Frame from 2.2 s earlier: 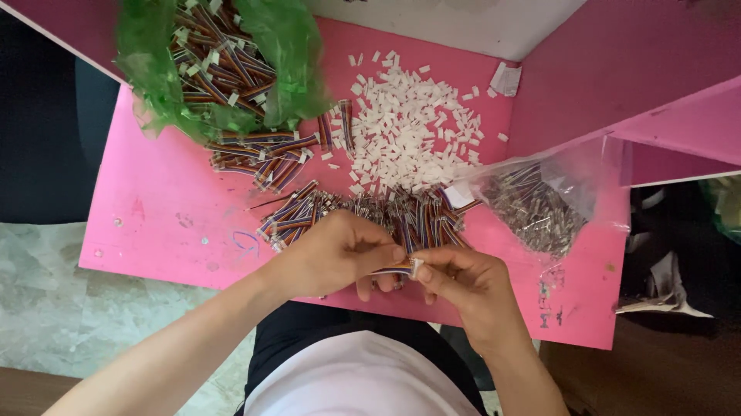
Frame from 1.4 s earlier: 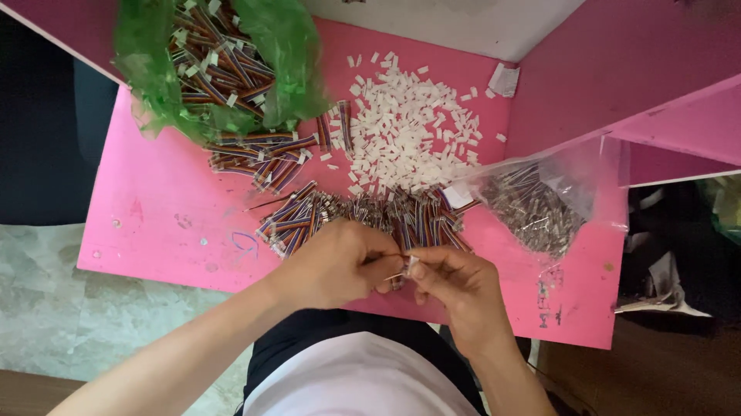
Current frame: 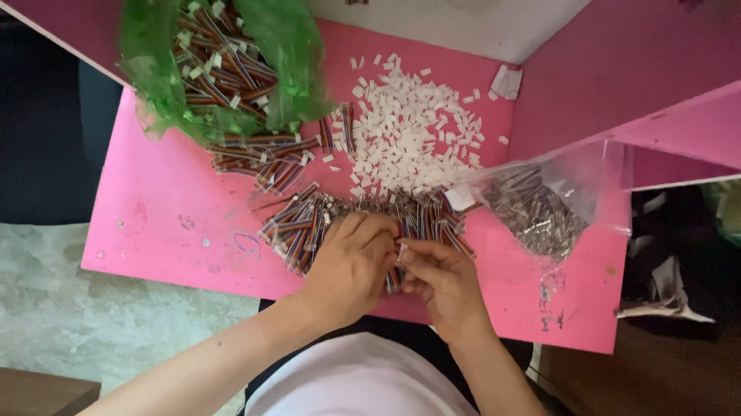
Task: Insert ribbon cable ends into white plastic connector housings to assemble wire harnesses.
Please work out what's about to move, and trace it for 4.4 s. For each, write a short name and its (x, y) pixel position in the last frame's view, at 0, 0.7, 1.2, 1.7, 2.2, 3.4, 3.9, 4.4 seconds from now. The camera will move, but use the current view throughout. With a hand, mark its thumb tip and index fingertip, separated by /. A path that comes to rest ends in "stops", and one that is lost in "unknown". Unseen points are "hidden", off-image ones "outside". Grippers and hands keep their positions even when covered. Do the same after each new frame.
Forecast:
multicolored ribbon cable: (347, 127) (347, 127) (347, 127) (345, 128) (380, 169) (390, 217) (379, 281) (382, 254)
handful of white connector housings: hidden hidden (429, 121) (440, 162) (436, 183) (436, 255) (440, 258) (445, 261)
left hand: (392, 257)/(394, 245) (302, 181)/(296, 150) (290, 192)/(290, 176) (357, 149)/(328, 143) (364, 193)/(357, 183) (388, 185)/(409, 190) (406, 250)/(421, 265) (393, 242)/(406, 254)
right hand: (408, 256)/(402, 246) (382, 152)/(406, 112) (413, 107)/(416, 104) (453, 134)/(444, 129) (408, 179)/(407, 161) (398, 256)/(388, 254) (414, 220)/(396, 219) (434, 227)/(396, 205)

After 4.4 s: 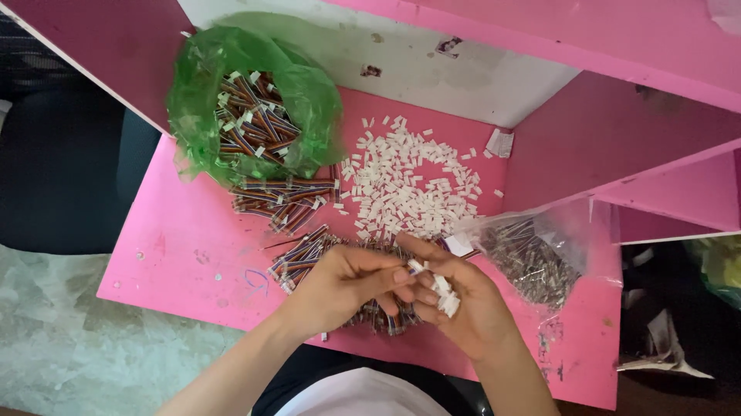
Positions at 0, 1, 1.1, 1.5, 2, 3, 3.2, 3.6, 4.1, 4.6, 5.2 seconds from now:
multicolored ribbon cable: (390, 285) (363, 301) (362, 300) (363, 298) (363, 293) (363, 294) (362, 294) (363, 294) (368, 294) (383, 279) (383, 283)
handful of white connector housings: (446, 296) (443, 315) (444, 314) (446, 314) (450, 314) (451, 313) (452, 314) (452, 314) (450, 314) (440, 285) (434, 286)
left hand: (400, 275)/(411, 287) (383, 296)/(383, 310) (383, 294)/(384, 307) (384, 291)/(384, 304) (384, 288)/(384, 303) (386, 290)/(383, 303) (385, 290)/(383, 304) (387, 291)/(382, 304) (388, 294)/(387, 305) (393, 279)/(383, 293) (382, 280)/(379, 283)
right hand: (436, 265)/(402, 244) (416, 290)/(400, 280) (416, 289)/(402, 280) (418, 287)/(405, 277) (420, 293)/(409, 279) (421, 290)/(408, 277) (420, 290)/(411, 278) (421, 291)/(411, 278) (420, 290)/(409, 276) (409, 282)/(407, 272) (404, 285)/(401, 274)

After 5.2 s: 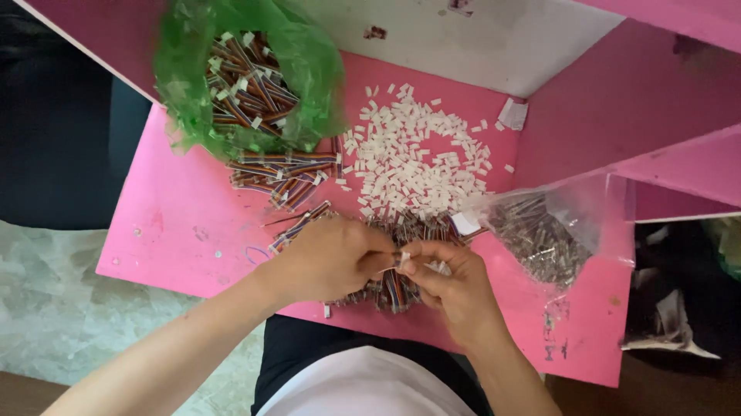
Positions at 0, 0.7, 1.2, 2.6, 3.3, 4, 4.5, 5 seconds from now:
multicolored ribbon cable: (387, 266) (393, 244) (395, 246) hidden hidden hidden hidden hidden
multicolored ribbon cable: hidden hidden hidden (399, 238) (389, 286) (377, 282) (384, 284) (359, 280)
handful of white connector housings: (440, 268) (443, 283) (439, 288) hidden (447, 279) (445, 284) (440, 292) (447, 292)
white connector housing: (405, 259) (408, 244) (406, 246) hidden hidden hidden hidden hidden
left hand: (385, 263)/(382, 265) (388, 250)/(389, 239) (387, 260)/(392, 249) (402, 256)/(407, 251) (412, 262)/(421, 275) (398, 267)/(407, 279) (404, 279)/(407, 291) (395, 272)/(393, 289)
right hand: (409, 266)/(405, 255) (414, 251)/(409, 237) (413, 254)/(407, 242) (401, 267)/(398, 282) (425, 240)/(416, 245) (427, 261)/(415, 246) (424, 269)/(409, 254) (428, 271)/(417, 262)

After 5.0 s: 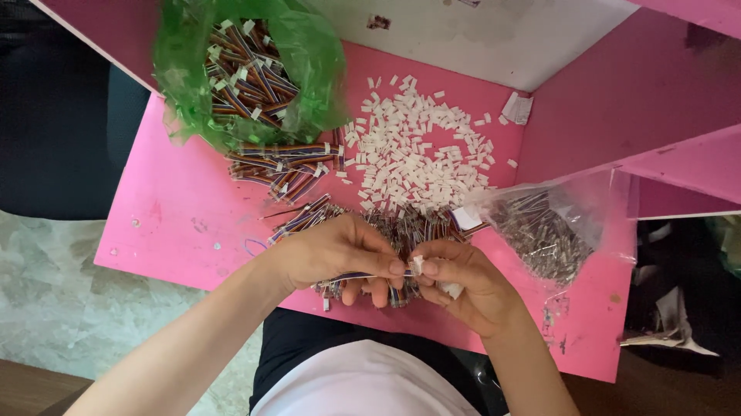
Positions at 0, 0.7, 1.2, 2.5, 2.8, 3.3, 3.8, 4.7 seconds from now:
multicolored ribbon cable: (361, 275) (361, 273) (376, 268) (395, 252) (392, 249) hidden hidden hidden
handful of white connector housings: (450, 289) (452, 290) (453, 291) (447, 261) (439, 256) (475, 281) hidden hidden
white connector housing: (417, 265) (417, 267) (414, 263) (411, 252) (406, 245) hidden hidden hidden
left hand: (398, 267)/(395, 285) (397, 267)/(397, 285) (402, 271)/(403, 280) (395, 257)/(389, 265) (391, 254)/(387, 266) (401, 305)/(405, 291) (405, 293)/(425, 265) (413, 266)/(423, 269)
right hand: (431, 267)/(420, 258) (431, 268)/(420, 259) (429, 263)/(418, 253) (412, 259)/(411, 249) (412, 251)/(407, 245) (460, 232)/(442, 246) (436, 266)/(433, 280) (430, 271)/(429, 288)

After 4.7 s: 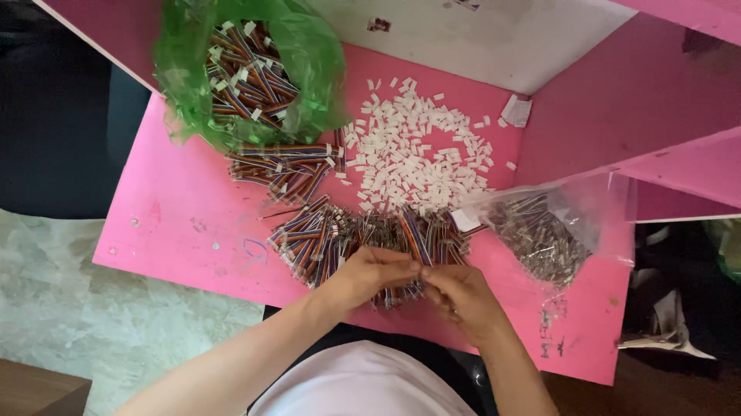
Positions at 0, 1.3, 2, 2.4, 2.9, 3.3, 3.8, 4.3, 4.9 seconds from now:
multicolored ribbon cable: (416, 240) (393, 272) (398, 287) (397, 293) (371, 291) (369, 291) (386, 285) (396, 278) (382, 273)
handful of white connector housings: hidden (464, 281) (463, 307) (466, 317) (469, 312) (471, 312) (465, 283) (461, 282) (452, 274)
left hand: (412, 267)/(422, 270) (407, 253)/(420, 261) (411, 278)/(425, 281) (408, 296)/(421, 298) (395, 284)/(400, 295) (400, 285)/(403, 297) (403, 286)/(403, 294) (400, 274)/(396, 283) (392, 272)/(394, 290)
right hand: (429, 272)/(428, 289) (464, 250)/(430, 230) (437, 283)/(425, 263) (437, 288)/(416, 276) (439, 279)/(420, 272) (440, 281)/(421, 269) (433, 287)/(421, 270) (426, 283)/(420, 268) (421, 271)/(414, 258)

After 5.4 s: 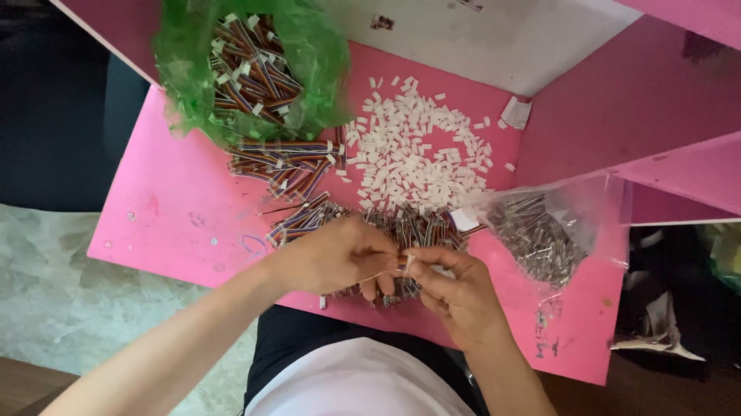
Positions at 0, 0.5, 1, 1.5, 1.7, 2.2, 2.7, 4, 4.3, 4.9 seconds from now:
multicolored ribbon cable: (384, 272) (392, 269) (395, 247) (396, 244) (397, 244) (398, 246) (406, 249) hidden hidden hidden
multicolored ribbon cable: hidden hidden hidden hidden hidden hidden hidden (417, 230) (402, 254) (410, 262)
handful of white connector housings: (445, 272) (449, 273) (449, 293) (444, 292) (441, 291) hidden hidden hidden hidden hidden
white connector housing: (410, 265) (412, 263) (417, 245) (411, 244) (410, 245) (409, 247) (416, 250) hidden hidden hidden
left hand: (394, 262)/(390, 277) (394, 264)/(390, 272) (393, 237)/(392, 231) (394, 255)/(394, 250) (388, 257)/(386, 254) (388, 259)/(389, 251) (396, 263)/(405, 247) (426, 251)/(419, 263) (401, 216)/(419, 221) (415, 254)/(425, 263)
right hand: (417, 268)/(411, 257) (417, 266)/(411, 256) (424, 252)/(415, 241) (417, 250)/(411, 240) (418, 252)/(410, 241) (413, 252)/(408, 244) (420, 256)/(414, 246) (425, 274)/(417, 283) (412, 281)/(405, 278) (436, 239)/(427, 242)

